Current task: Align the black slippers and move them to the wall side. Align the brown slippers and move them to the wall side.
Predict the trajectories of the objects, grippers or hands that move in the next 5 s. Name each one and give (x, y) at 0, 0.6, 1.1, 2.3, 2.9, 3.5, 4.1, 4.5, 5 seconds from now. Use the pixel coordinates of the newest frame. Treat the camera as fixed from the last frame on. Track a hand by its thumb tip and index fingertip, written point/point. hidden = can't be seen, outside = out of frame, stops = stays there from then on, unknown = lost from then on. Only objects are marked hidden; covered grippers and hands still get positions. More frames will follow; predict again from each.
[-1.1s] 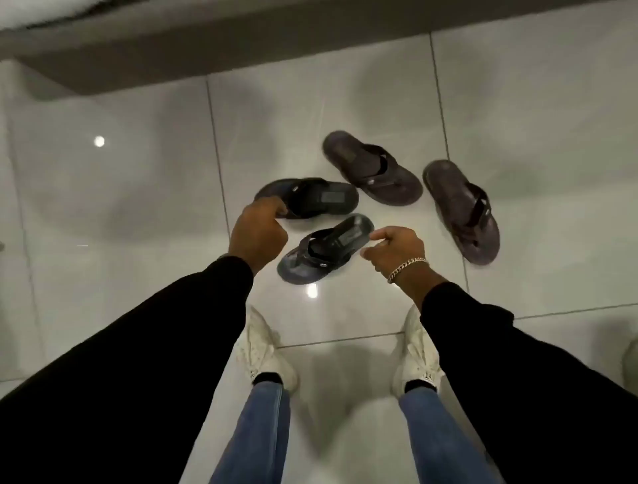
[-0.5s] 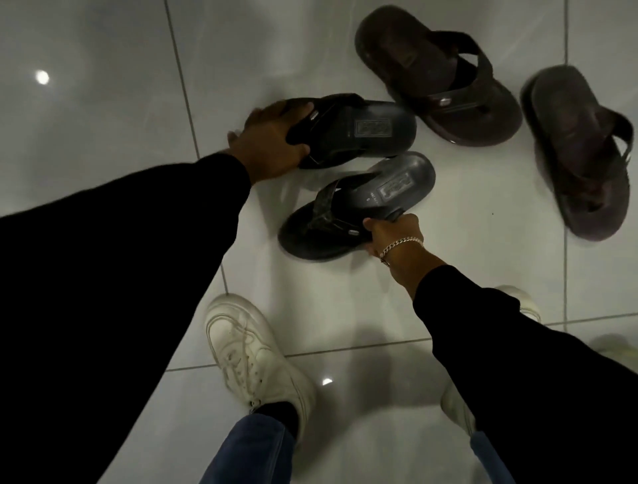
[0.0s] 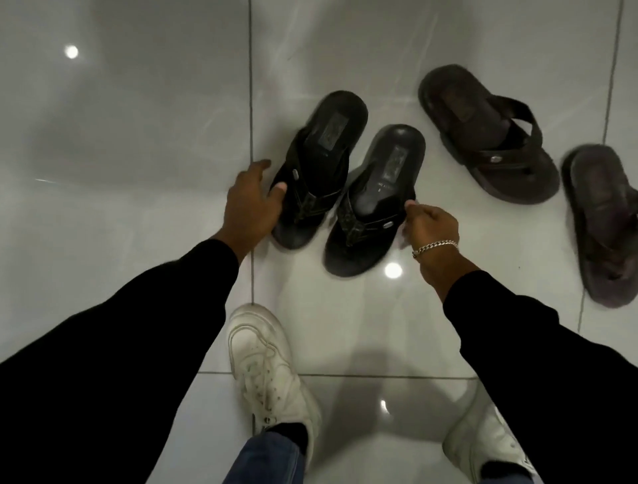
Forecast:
black slipper: (319, 170) (235, 125) (186, 11) (148, 101) (133, 110) (212, 106) hidden hidden hidden
black slipper: (375, 200) (300, 133) (256, 23) (218, 112) (223, 135) (223, 135) (223, 135) (223, 135) hidden
brown slipper: (488, 136) (488, 136) (488, 136) (488, 136) (488, 136) (488, 136) (521, 178) (535, 185) (612, 100)
brown slipper: (604, 225) (604, 225) (604, 225) (604, 225) (604, 225) (604, 225) (597, 200) (596, 186) outside
left hand: (282, 187)/(271, 168) (225, 118)/(224, 128) (185, 9)/(176, 7) (87, 48)/(129, 86) (129, 72)/(139, 77) (467, 127)/(432, 114) (555, 176)/(525, 153) (563, 187)/(539, 167) (636, 82)/(609, 72)
right hand: (406, 201)/(402, 211) (320, 126)/(319, 140) outside/(285, 23) (267, 111)/(258, 106) (281, 110)/(278, 110) (578, 148)/(563, 141) outside outside/(634, 200) outside

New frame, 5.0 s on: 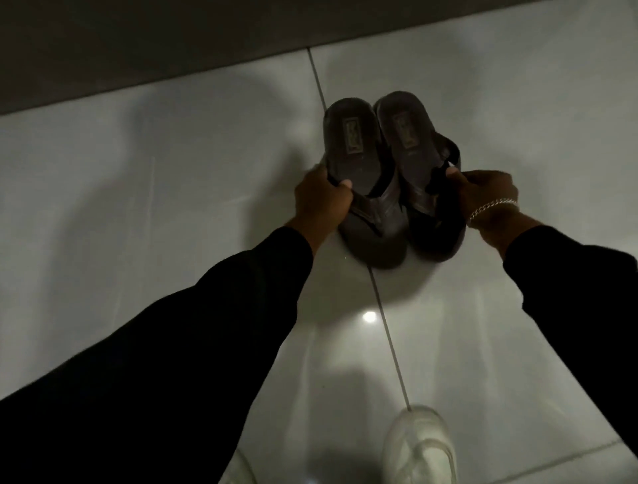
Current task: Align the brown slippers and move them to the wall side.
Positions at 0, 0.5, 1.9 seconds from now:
brown slipper: (366, 183) (362, 122) (385, 186)
brown slipper: (421, 176) (410, 109) (441, 178)
left hand: (346, 180)/(334, 169) (343, 114)/(327, 113) (366, 182)/(355, 191)
right hand: (445, 164)/(444, 184) (439, 87)/(476, 103) (461, 168)/(476, 178)

